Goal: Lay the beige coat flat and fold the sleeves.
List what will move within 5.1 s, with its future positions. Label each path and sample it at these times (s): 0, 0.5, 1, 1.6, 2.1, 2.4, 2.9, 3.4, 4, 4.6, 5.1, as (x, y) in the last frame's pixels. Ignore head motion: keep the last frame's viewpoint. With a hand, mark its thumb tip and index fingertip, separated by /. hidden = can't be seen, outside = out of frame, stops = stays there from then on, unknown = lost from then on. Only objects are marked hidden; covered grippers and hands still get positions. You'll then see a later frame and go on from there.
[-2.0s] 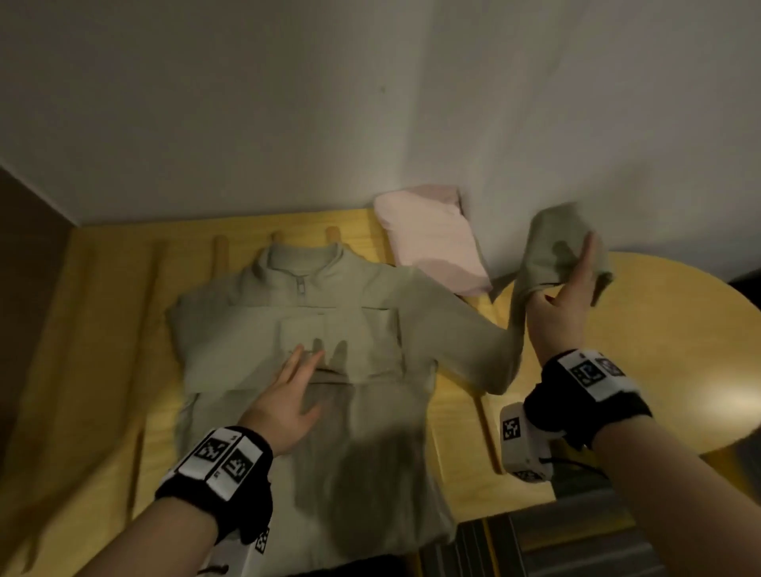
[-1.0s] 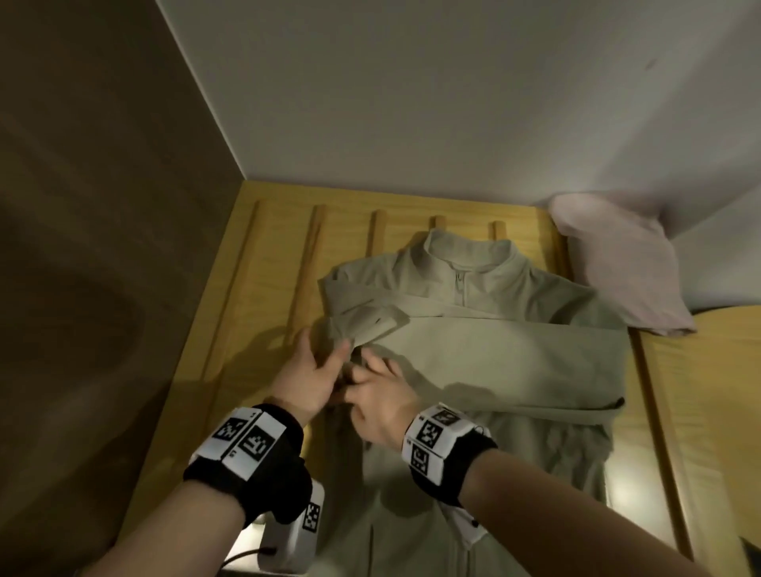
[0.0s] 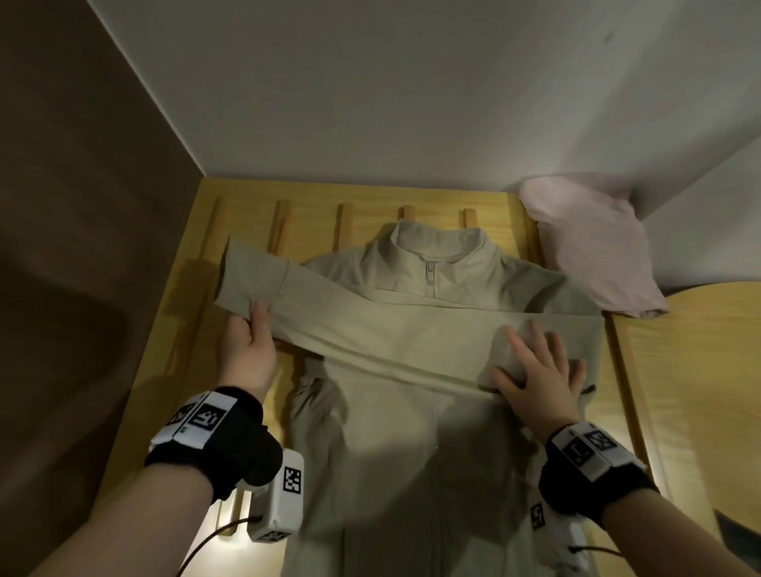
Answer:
beige zip-up coat: (435, 395) (435, 397) (436, 399) (433, 401) (430, 403) (427, 405) (438, 408) (431, 392) (395, 355) (394, 354) (397, 339)
left hand: (257, 299)/(267, 310) (268, 329)/(268, 343) (409, 376)/(410, 338) (404, 382)/(402, 334) (405, 382)/(400, 333) (407, 383)/(400, 336) (388, 319)/(390, 278) (331, 269)/(327, 258) (274, 236)/(273, 234) (347, 238)/(329, 219) (342, 205)/(334, 201)
right hand: (491, 367)/(506, 323) (548, 355)/(595, 338) (568, 364)/(576, 357) (589, 396)/(586, 404) (597, 397)/(593, 404) (586, 403)/(576, 427) (548, 365)/(591, 327) (559, 330)/(553, 299) (532, 287)/(529, 254) (450, 240)/(454, 215) (444, 228)/(455, 224)

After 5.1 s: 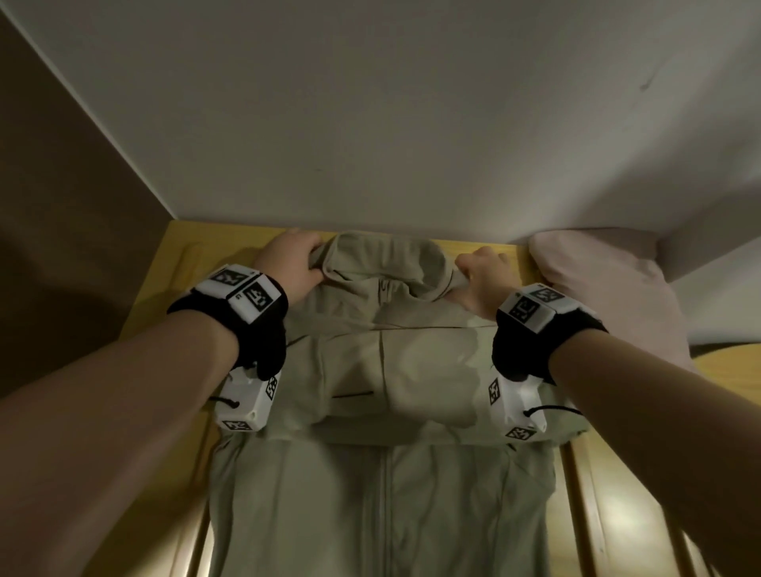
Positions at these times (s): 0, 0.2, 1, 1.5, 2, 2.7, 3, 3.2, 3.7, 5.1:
beige zip-up coat: (386, 426) (386, 421) (387, 460) (386, 462) (387, 454) (385, 456) (388, 458) (389, 459) (387, 466) (382, 480)
left hand: (326, 261)/(317, 256) (319, 267)/(313, 255) (275, 345)/(289, 310) (265, 335)/(266, 320) (243, 318)/(239, 313) (235, 335)/(242, 321) (243, 314)/(231, 340) (278, 332)/(233, 337) (267, 353)/(221, 327) (262, 446)/(252, 430)
right hand: (444, 289)/(458, 285) (471, 291)/(486, 290) (517, 339)/(507, 319) (528, 328)/(542, 315) (555, 311)/(559, 304) (562, 346)/(555, 339) (542, 340)/(543, 357) (518, 332)/(544, 360) (481, 361)/(461, 314) (270, 332)/(272, 345)

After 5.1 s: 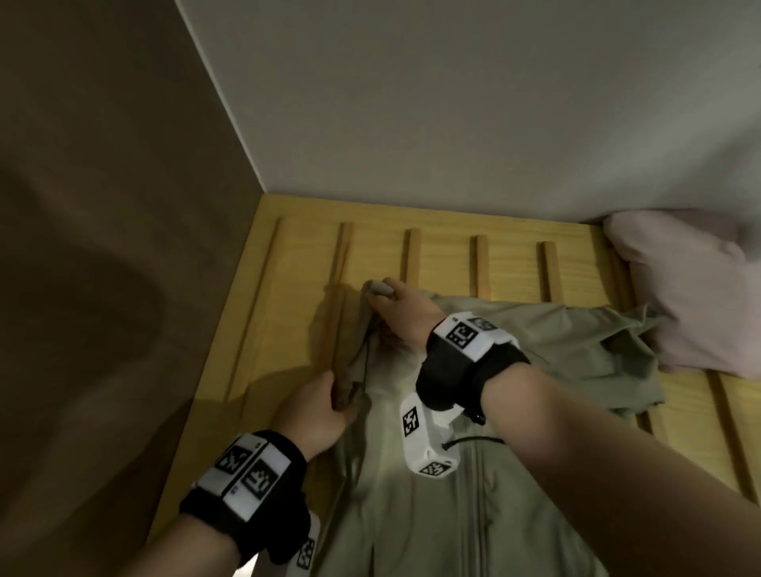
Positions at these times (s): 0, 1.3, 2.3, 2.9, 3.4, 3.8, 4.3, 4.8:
beige zip-up coat: (476, 428) (492, 413) (486, 438) (491, 475) (489, 501) stops
left hand: (362, 395)/(349, 383) (437, 441)/(434, 375) (436, 496)/(427, 460) (409, 554)/(405, 489) outside/(401, 555) outside outside outside
right hand: (371, 294)/(374, 306) (469, 272)/(472, 250) (463, 279)/(466, 255) (405, 375)/(423, 295) (404, 375)/(430, 311) (408, 384)/(432, 311) (420, 406)/(431, 311) (420, 405)/(434, 311)

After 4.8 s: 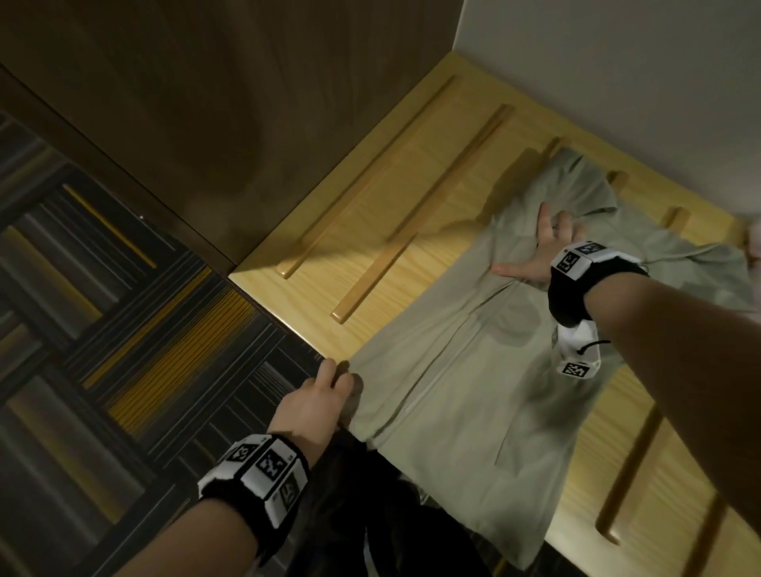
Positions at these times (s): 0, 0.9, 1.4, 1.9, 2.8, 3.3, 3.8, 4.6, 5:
beige zip-up coat: (511, 347) (514, 348) (515, 346) (529, 344) (525, 324) (530, 320) (539, 313) (537, 304) (539, 290)
left hand: (327, 408)/(346, 378) (375, 414)/(369, 414) (404, 404)/(407, 374) (449, 390)/(432, 386) (558, 254)/(560, 227) (554, 231)/(574, 203) (550, 235)/(571, 201) (568, 230)/(599, 201) (588, 218)/(598, 201)
right hand: (492, 268)/(546, 205) (491, 267)/(544, 207) (493, 267)/(543, 207) (506, 263)/(545, 213) (710, 311)/(710, 318) (675, 298)/(698, 279) (693, 285)/(674, 282) (646, 271)/(657, 273) (616, 239)/(668, 208)

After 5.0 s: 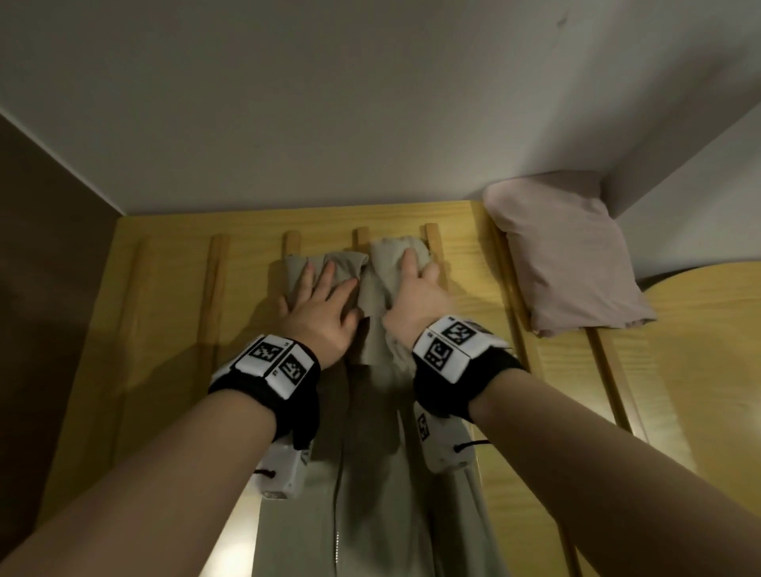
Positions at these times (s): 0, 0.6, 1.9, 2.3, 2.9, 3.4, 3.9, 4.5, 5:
beige zip-up coat: (369, 404) (367, 411) (354, 477) (345, 483) (346, 496) (340, 492) (339, 516) (342, 490) (343, 490)
left hand: (357, 303)/(357, 274) (390, 305)/(386, 285) (378, 424)/(359, 423) (373, 436)/(351, 440) (376, 453)/(354, 459) (409, 571)/outside outside outside (364, 545)/(329, 547)
right hand: (393, 305)/(411, 245) (377, 347)/(392, 312) (372, 550)/(362, 454) outside/(356, 494) outside outside outside outside (386, 531)/(390, 473)

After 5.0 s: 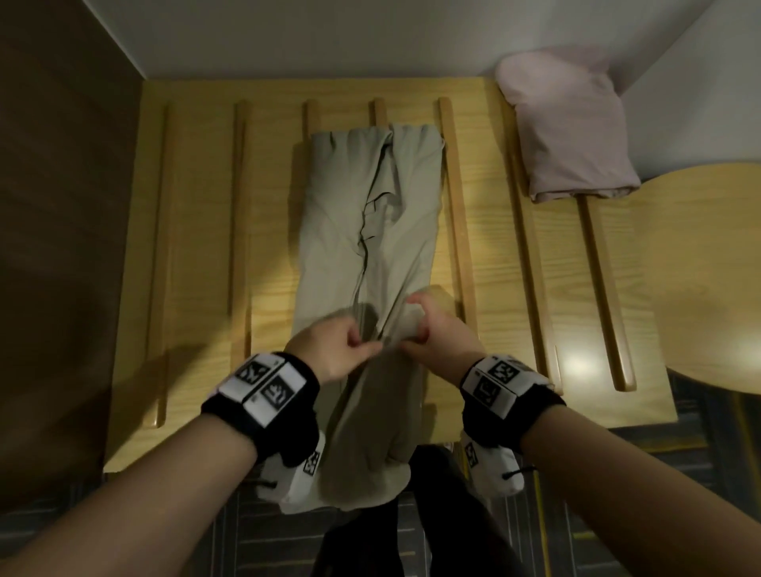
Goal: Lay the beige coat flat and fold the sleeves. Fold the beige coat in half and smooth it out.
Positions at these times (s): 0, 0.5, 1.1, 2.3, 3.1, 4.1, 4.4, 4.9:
beige zip-up coat: (365, 309) (363, 314) (361, 307) (363, 278) (357, 261) (353, 282) stops
left hand: (383, 341)/(355, 346) (366, 258)/(355, 278) (359, 292)/(394, 232) (332, 181)/(311, 173) (317, 173)/(312, 154) (336, 275)/(351, 228) (332, 245)/(349, 219) (336, 290)/(344, 252)
right hand: (398, 340)/(403, 303) (396, 343)/(403, 294) (403, 201)/(421, 204) (376, 182)/(390, 158) (398, 198)/(403, 157) (376, 272)/(386, 251) (381, 251)/(389, 247) (385, 270)/(388, 279)

